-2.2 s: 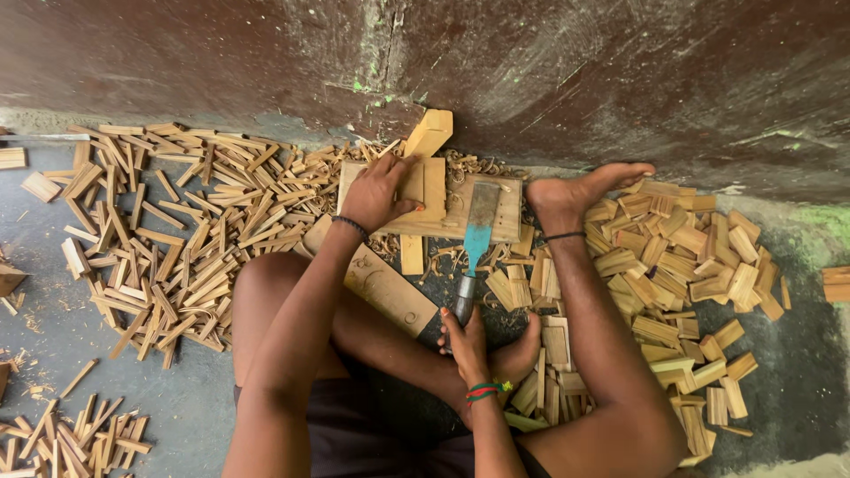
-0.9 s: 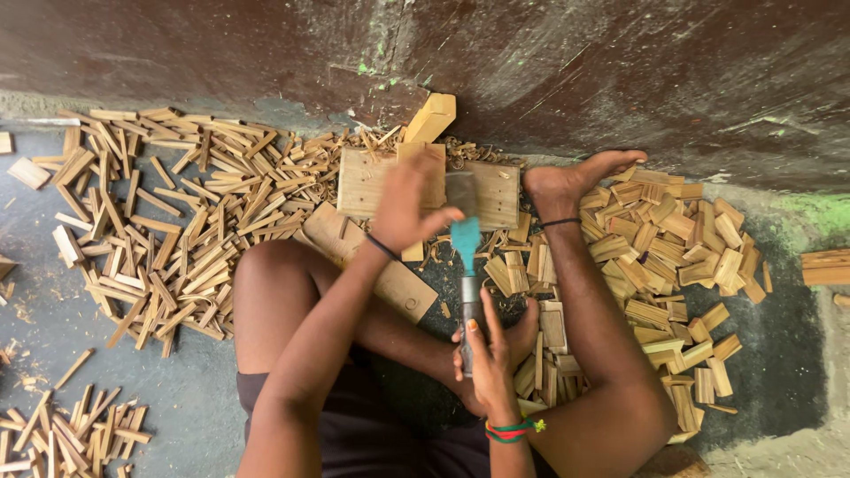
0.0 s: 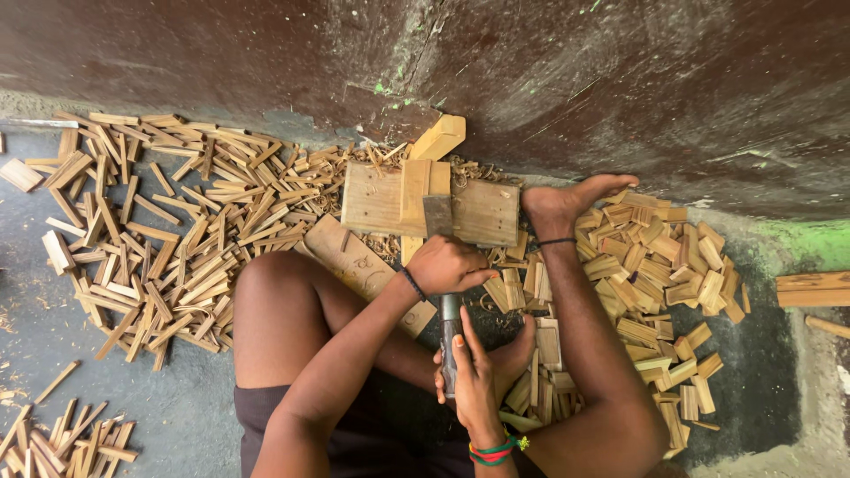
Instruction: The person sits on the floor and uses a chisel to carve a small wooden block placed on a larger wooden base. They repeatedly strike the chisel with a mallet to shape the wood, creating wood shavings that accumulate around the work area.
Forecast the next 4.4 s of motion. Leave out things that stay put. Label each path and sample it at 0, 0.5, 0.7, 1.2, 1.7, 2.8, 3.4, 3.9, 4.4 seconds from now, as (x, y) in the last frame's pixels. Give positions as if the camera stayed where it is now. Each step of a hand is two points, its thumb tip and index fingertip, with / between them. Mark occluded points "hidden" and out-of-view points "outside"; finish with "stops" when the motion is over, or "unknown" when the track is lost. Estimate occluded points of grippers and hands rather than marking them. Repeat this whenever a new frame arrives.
wide chisel with teal blade and dark handle: (448, 292) (441, 286) (439, 282) (436, 249) (557, 259) (485, 297) (475, 298) stops
left hand: (493, 275)/(476, 271) (492, 273)/(460, 269) (489, 273)/(459, 267) (490, 232)/(466, 224) (413, 207)/(402, 189) (430, 195)/(427, 175) (427, 197)/(426, 177) (423, 200)/(417, 173) (423, 200)/(421, 178)
right hand: (457, 339)/(463, 309) (443, 337)/(457, 306) (437, 334)/(455, 301) (430, 287)/(449, 258) (549, 314)/(554, 288) (483, 344)/(496, 319) (472, 346)/(488, 319) (468, 347)/(485, 317) (464, 348)/(481, 318)

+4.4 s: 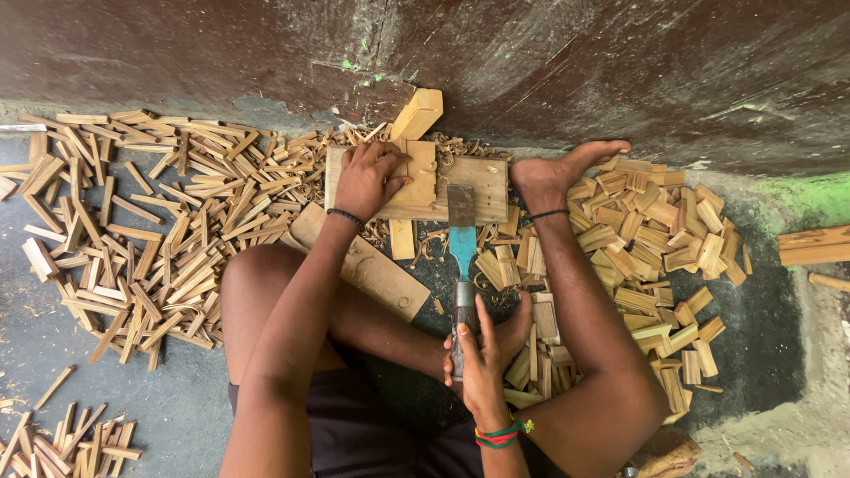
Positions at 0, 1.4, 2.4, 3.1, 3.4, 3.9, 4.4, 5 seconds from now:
wide chisel with teal blade and dark handle: (465, 276) (433, 266) (426, 222) (470, 251) (456, 263) (458, 264) (458, 271) (463, 273)
left hand: (411, 180)/(407, 159) (471, 245)/(448, 237) (472, 205)/(447, 196) (396, 193)/(388, 169) (419, 182)/(415, 159) (423, 183)/(421, 164) (417, 178)/(410, 135) (461, 207)/(436, 153)
right hand: (461, 328)/(477, 297) (436, 317)/(450, 282) (422, 268)/(444, 239) (468, 296)/(480, 269) (450, 310)/(468, 282) (453, 314)/(472, 285) (452, 320)/(472, 291) (461, 327)/(479, 294)

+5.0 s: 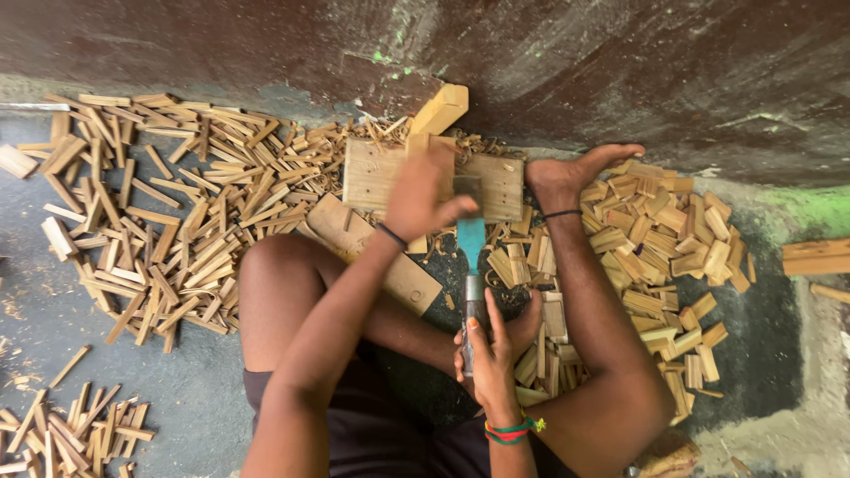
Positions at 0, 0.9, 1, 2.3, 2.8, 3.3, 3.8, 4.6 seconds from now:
wide chisel with teal blade and dark handle: (473, 270) (449, 264) (449, 264) (512, 232) (469, 249) (462, 247) (522, 248) (484, 253)
left hand: (476, 204)/(453, 149) (498, 239)/(475, 236) (498, 239)/(472, 236) (396, 215)/(379, 189) (412, 209)/(394, 162) (421, 202)/(399, 171) (436, 180)/(412, 132) (427, 178)/(405, 141)
right hand: (470, 323)/(488, 291) (456, 316)/(467, 283) (454, 316)/(465, 283) (496, 275)/(516, 248) (451, 297)/(479, 268) (444, 292)/(474, 264) (500, 292)/(526, 270) (470, 308)/(495, 275)

